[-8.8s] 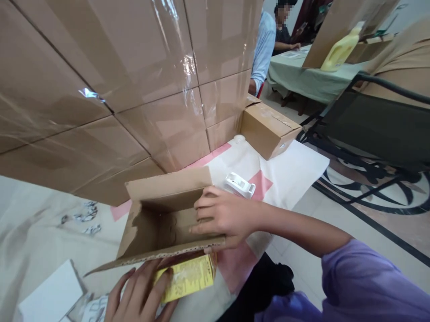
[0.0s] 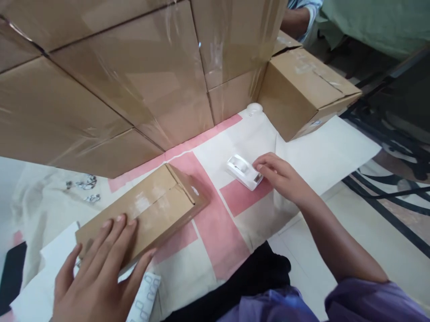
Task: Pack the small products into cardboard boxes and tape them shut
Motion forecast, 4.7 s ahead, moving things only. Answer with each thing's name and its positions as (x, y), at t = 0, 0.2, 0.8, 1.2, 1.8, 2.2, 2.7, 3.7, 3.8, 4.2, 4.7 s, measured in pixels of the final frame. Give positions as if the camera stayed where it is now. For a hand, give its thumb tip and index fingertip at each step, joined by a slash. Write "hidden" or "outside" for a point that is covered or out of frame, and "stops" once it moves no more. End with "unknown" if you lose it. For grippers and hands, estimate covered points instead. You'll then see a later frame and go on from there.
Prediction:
long brown cardboard box with tape marks: (144, 217) (138, 228) stops
left hand: (138, 251)/(126, 221) (181, 249)/(182, 236) (260, 184)/(238, 160) (258, 185)/(237, 160) (255, 184)/(239, 160) (256, 187)/(236, 159) (256, 188)/(235, 158) (258, 187)/(236, 159) (257, 187)/(236, 158) (253, 186)/(240, 161) (248, 190)/(250, 189)
right hand: (256, 166)/(253, 170) (255, 169)/(254, 176) (255, 168)/(254, 179) (252, 169)/(254, 178) (250, 170)/(255, 177) (246, 174)/(257, 179) (259, 184)/(267, 190) (258, 190)/(273, 192) (257, 191)/(271, 193) (265, 190)/(262, 194) (259, 201)/(254, 199)

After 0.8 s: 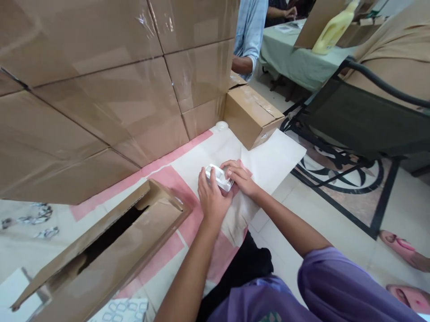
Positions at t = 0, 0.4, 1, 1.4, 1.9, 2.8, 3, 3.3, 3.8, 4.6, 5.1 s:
long brown cardboard box with tape marks: (107, 255) (107, 255) (107, 255) (107, 255) (107, 255) (107, 255) (107, 255) (107, 255) (107, 255) (129, 237) (124, 230)
left hand: (233, 186)/(213, 168) (231, 186)/(212, 168) (230, 186)/(214, 168) (230, 189)/(211, 167) (231, 189)/(210, 166) (232, 188)/(211, 166) (231, 188)/(211, 166) (228, 188)/(215, 168) (224, 190)/(225, 190) unknown
right hand: (227, 172)/(227, 181) (224, 173)/(228, 181) (223, 174)/(229, 180) (221, 178)/(230, 181) (232, 185)/(238, 189) (231, 190)/(243, 189) (231, 190)/(241, 191) (236, 188)/(235, 193) (233, 198)/(229, 198) (156, 234)/(141, 200) (143, 225)/(136, 208)

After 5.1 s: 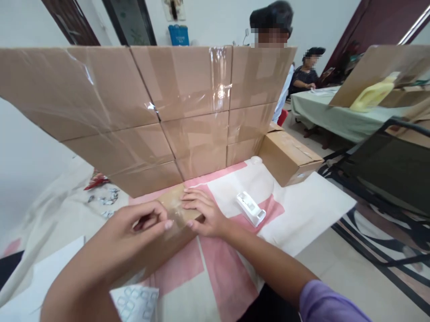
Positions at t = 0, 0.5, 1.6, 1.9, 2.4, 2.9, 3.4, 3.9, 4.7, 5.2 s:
long brown cardboard box with tape marks: (165, 228) (165, 224) (155, 227) (155, 227) (155, 227) (155, 227) (155, 227) (156, 221) (163, 222) (182, 221)
sheet of label stickers: (136, 303) (136, 303) outside outside outside outside outside stops
small white label sticker: hidden hidden hidden hidden hidden hidden (211, 208) (203, 216) (200, 220) (197, 226)
left hand: (170, 221)/(160, 232) (171, 207)/(163, 198) unknown
right hand: (183, 226)/(181, 210) (185, 226)/(180, 210) (152, 297)/(136, 301) (133, 314)/(127, 315) (125, 310)/(125, 312) outside (209, 211)/(215, 197) (203, 214)/(204, 202) (200, 220)/(201, 212) (198, 216)/(196, 203)

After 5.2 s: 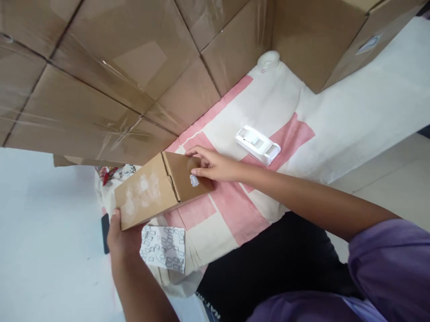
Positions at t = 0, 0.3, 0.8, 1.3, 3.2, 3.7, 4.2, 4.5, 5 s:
long brown cardboard box with tape marks: (163, 186) (161, 186) (161, 187) (161, 188) outside outside outside stops
red snack packet: (107, 174) (107, 174) (107, 174) (107, 174) (107, 174) (107, 174) (107, 174) (107, 174) (95, 168)
open cardboard box with raised flaps: (79, 153) (79, 153) (79, 153) (79, 153) (79, 153) (79, 153) (79, 153) (79, 153) (77, 144)
left hand: (119, 206)/(126, 200) (119, 207)/(126, 201) (119, 206)/(127, 201) (118, 207)/(128, 199) (345, 2)/(300, 32) unknown
right hand: (192, 172)/(186, 159) (192, 174)/(185, 159) (191, 178)/(184, 160) (191, 186)/(184, 160) (410, 117)/outside (349, 65)/outside (237, 96)/(263, 63) (124, 182)/(115, 169) (87, 172)/(86, 160)

